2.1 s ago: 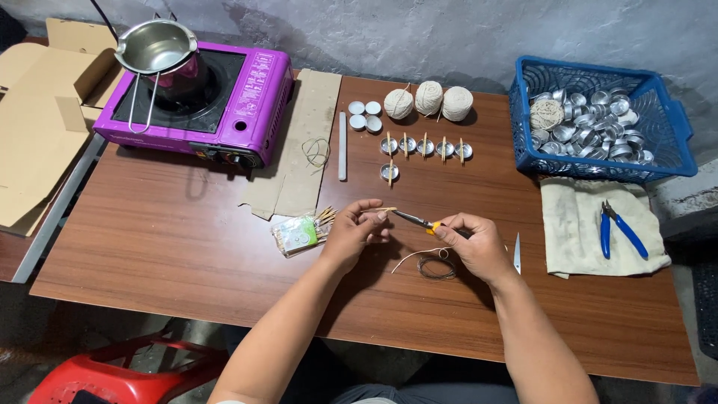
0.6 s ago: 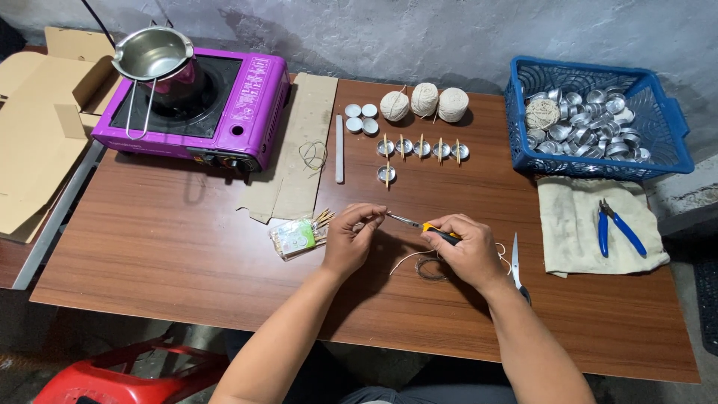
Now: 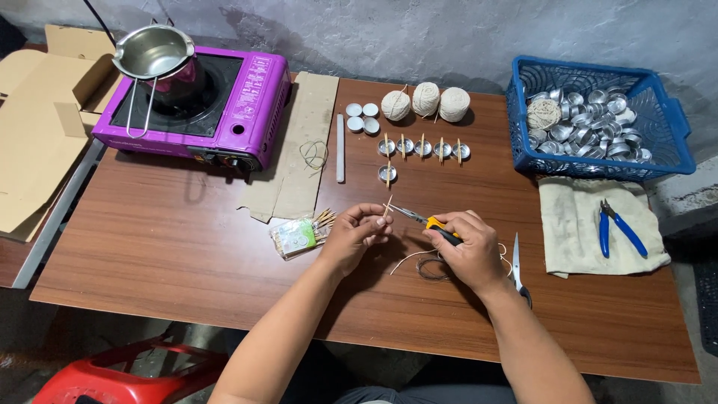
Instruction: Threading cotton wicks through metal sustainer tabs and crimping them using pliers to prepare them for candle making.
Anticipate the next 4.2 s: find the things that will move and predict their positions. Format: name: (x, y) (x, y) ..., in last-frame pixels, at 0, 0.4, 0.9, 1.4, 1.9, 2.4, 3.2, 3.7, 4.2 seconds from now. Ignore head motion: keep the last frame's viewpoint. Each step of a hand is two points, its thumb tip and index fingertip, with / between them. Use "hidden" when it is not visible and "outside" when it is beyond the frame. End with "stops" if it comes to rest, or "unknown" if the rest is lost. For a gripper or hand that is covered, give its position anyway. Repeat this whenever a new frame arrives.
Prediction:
yellow and black needle-nose pliers: (432, 223) (430, 225) (430, 231) (430, 234) (431, 226) (441, 217) (429, 226) (441, 217) (446, 217)
wooden toothpick: (387, 208) (385, 210) (383, 213) (382, 217) (414, 271) stops
wooden toothpick: (385, 211) (385, 214) (381, 215) (377, 219) (374, 226) hidden hidden hidden hidden
right hand: (427, 229)/(444, 241) (428, 230)/(443, 242) (430, 227)/(441, 244) (430, 230)/(441, 245) (428, 230)/(440, 241) (436, 224)/(451, 227) (425, 232)/(439, 241) (434, 225)/(450, 230) (443, 229)/(455, 225)

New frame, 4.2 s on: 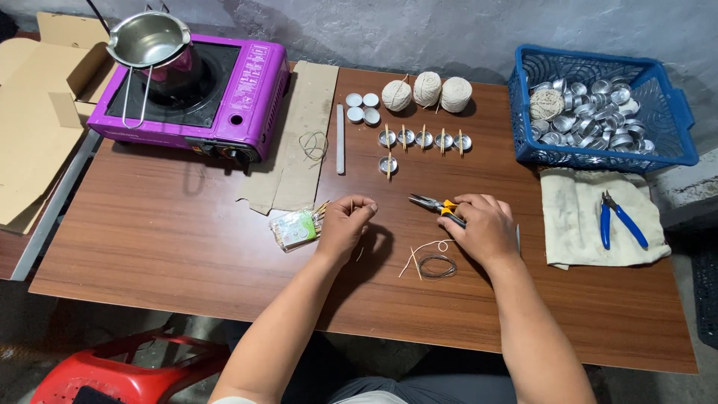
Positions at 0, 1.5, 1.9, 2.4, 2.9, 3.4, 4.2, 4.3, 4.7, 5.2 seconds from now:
wooden toothpick: (415, 263) (416, 247) (414, 225) (404, 230) (402, 218) (408, 228) (408, 228) (407, 226) (408, 230) (419, 231)
coil of thin dark wire: (436, 266) (436, 259) (435, 254) (432, 248) (430, 241) (430, 241) hidden hidden hidden hidden
left hand: (377, 207)/(375, 204) (397, 248)/(407, 240) (398, 229)/(399, 226) (393, 234)/(393, 230) (384, 221)/(387, 223) (397, 230)/(405, 224) (403, 235)/(411, 239) (404, 232)/(412, 234) (409, 237)/(416, 244) (376, 224)/(379, 216)
right hand: (444, 221)/(456, 217) (439, 207)/(441, 206) (426, 215)/(428, 214) (414, 230)/(415, 232) (436, 213)/(438, 215) (422, 219)/(419, 218) (415, 223)/(415, 223) (423, 219)/(424, 219) (413, 224)/(413, 223) (423, 216)/(426, 213)

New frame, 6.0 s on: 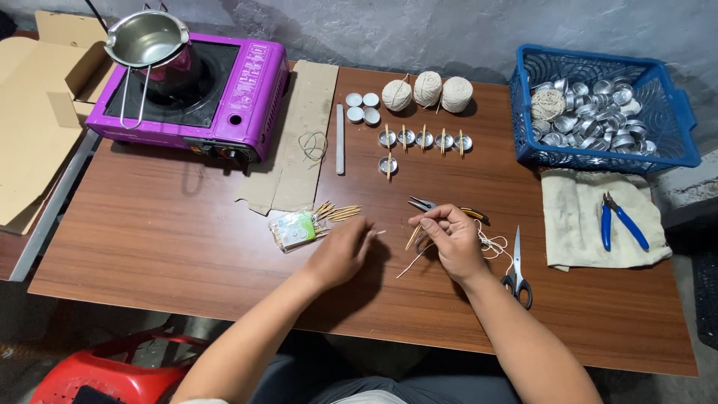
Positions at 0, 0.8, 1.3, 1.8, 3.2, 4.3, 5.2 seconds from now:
short cotton wick: (378, 233) (407, 236) (407, 236) (407, 239) hidden hidden hidden
left hand: (374, 237)/(369, 235) (404, 236)/(408, 236) (406, 238)/(407, 238) (407, 242)/(409, 244) (409, 250)/(409, 252) (409, 240)/(409, 240) (410, 241)/(409, 238)

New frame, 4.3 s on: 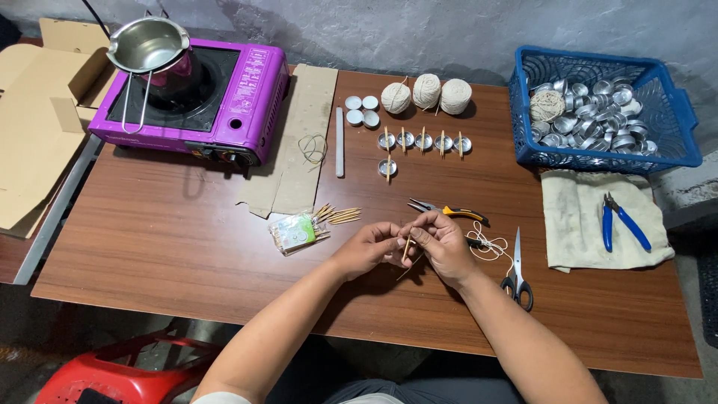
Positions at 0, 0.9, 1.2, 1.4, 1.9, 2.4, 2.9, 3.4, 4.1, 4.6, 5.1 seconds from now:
wooden toothpick: (406, 248) (405, 248) (405, 245) (405, 243) (405, 239) stops
wooden toothpick: (405, 248) (404, 248) (403, 245) (404, 243) (402, 238) stops
left hand: (409, 242)/(409, 242) (410, 243)/(409, 239) (410, 242)/(410, 238) (412, 243)/(412, 237) (404, 243)/(397, 223) (405, 242)/(395, 228) (406, 245)/(392, 233) (405, 247)/(391, 236) (402, 244)/(388, 234) (403, 244)/(389, 234) (404, 250)/(410, 239)
right hand: (412, 228)/(417, 224) (412, 226)/(414, 222) (409, 226)/(413, 222) (412, 224)/(416, 221) (412, 222)/(415, 219) (422, 218)/(426, 216) (415, 226)/(415, 219) stops

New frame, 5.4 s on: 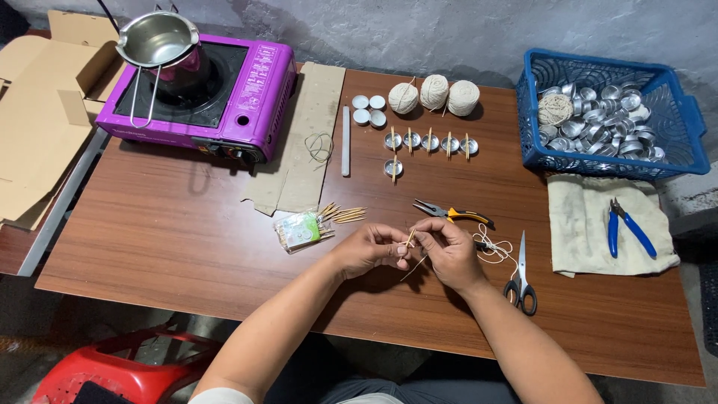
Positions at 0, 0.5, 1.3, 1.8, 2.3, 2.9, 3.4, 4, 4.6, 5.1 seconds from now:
left hand: (409, 252)/(415, 241) (408, 251)/(413, 242) (407, 247)/(411, 238) (406, 245)/(410, 234) (410, 244)/(413, 235) (405, 249)/(404, 238) (407, 247)/(398, 235) (407, 245)/(402, 233) (405, 243)/(404, 230) (408, 242)/(412, 236)
right hand: (415, 231)/(414, 228) (417, 230)/(418, 228) (414, 234)/(414, 231) (415, 233)/(414, 232) (418, 233)/(415, 225) (412, 241)/(409, 242) (408, 244)/(407, 244) (415, 239)/(414, 239) stops

